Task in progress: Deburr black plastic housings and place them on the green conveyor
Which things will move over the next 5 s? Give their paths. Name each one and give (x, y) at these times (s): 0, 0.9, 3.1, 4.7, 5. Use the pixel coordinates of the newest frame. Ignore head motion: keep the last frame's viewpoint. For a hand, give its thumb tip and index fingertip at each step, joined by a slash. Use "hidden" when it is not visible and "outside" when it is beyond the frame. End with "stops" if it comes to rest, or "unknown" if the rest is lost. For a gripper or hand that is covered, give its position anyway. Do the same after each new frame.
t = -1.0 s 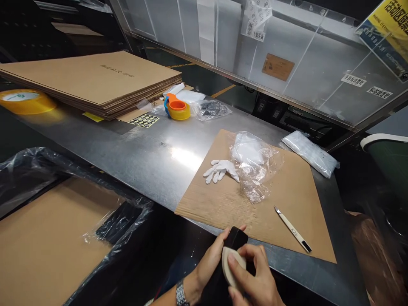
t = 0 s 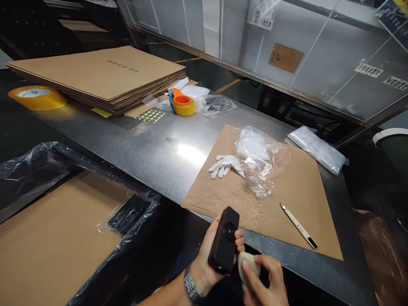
black plastic housing: (224, 240) (233, 245) (218, 229) (205, 230) (208, 229)
beige wedge-shaped buffing pad: (247, 267) (272, 210) stops
slim utility knife: (299, 226) (299, 226) hidden hidden (236, 264)
left hand: (226, 214)/(236, 232) (241, 233)/(241, 220) (208, 208)/(216, 198) (187, 221)/(195, 201) (194, 211)/(207, 202)
right hand: (254, 280)/(245, 265) (272, 222)/(274, 208) unknown

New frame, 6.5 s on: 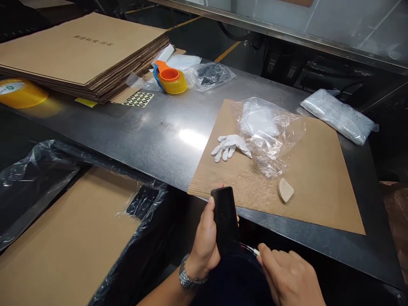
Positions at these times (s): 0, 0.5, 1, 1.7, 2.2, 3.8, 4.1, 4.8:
black plastic housing: (226, 220) (229, 222) (229, 220) (239, 220) (246, 225) (246, 232) (250, 216) (259, 185)
slim utility knife: (258, 253) (257, 253) (251, 290) (326, 207) stops
left hand: (215, 197)/(223, 187) (220, 197)/(226, 188) (211, 201)/(220, 184) (233, 198)/(250, 211) (248, 210)/(266, 224) (241, 205)/(261, 221) unknown
right hand: (265, 257)/(259, 247) (265, 258)/(259, 252) (247, 269)/(241, 297) (287, 211)/(284, 202) (243, 249)/(240, 246) (273, 210)/(265, 210) (291, 178)/(285, 172) (263, 147)/(263, 145)

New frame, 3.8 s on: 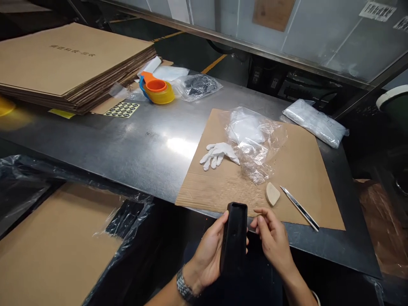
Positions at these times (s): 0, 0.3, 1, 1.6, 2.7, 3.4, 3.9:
black plastic housing: (234, 239) (238, 222) (246, 191) stops
small clear plastic bag: hidden (256, 169) (255, 169) (261, 164) (242, 169) (241, 178) (242, 180)
right hand: (260, 214)/(253, 215) (275, 182)/(270, 176) (250, 154)/(250, 151) (260, 145)/(259, 147) (260, 180)/(253, 186) unknown

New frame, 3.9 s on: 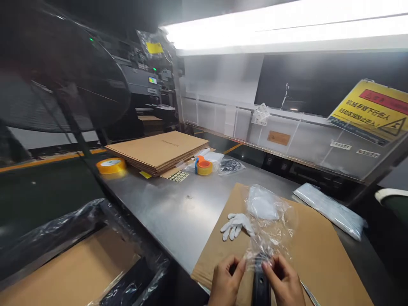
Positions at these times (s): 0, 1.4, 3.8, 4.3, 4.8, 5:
black plastic housing: (261, 285) outside hidden hidden hidden hidden
black plastic housing: hidden hidden outside outside (274, 287) (260, 304)
beige wedge-shaped buffing pad: (292, 290) (292, 290) hidden hidden hidden (288, 279)
small clear plastic bag: (260, 256) (259, 275) hidden hidden hidden hidden
left hand: (249, 261)/(246, 271) (249, 284)/(255, 279) unknown
right hand: (263, 264)/(268, 276) outside unknown

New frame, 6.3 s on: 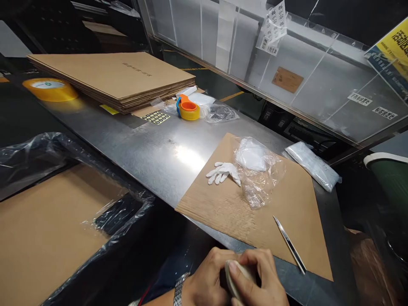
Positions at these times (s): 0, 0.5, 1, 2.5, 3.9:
black plastic housing: (224, 279) (221, 261) (227, 273) (220, 248) (234, 269)
beige wedge-shaped buffing pad: (236, 276) (238, 274) (245, 256) hidden (266, 224)
left hand: (241, 287)/(241, 293) (223, 255)/(237, 218) (229, 231)/(255, 254) (225, 221)/(232, 230) (235, 282)/(247, 266)
right hand: (245, 282)/(236, 259) (239, 286)/(238, 255) (250, 275)/(246, 252) unknown

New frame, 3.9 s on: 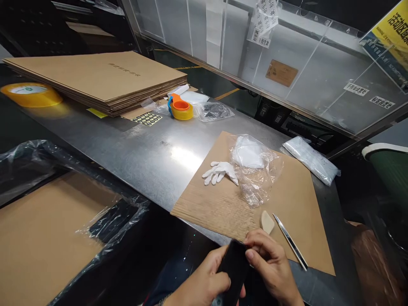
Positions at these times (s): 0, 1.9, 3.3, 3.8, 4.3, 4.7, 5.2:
black plastic housing: (232, 272) (210, 236) (197, 235) (193, 236) (199, 234) (206, 240) (206, 242)
slim utility knife: (291, 241) hidden hidden hidden (218, 285) (232, 278) (229, 288)
left hand: (234, 286)/(245, 268) (198, 214)/(211, 204) (175, 225)/(183, 201) (171, 234)/(171, 205) (186, 224)/(187, 205) (197, 215)/(211, 207) (197, 217)/(206, 204)

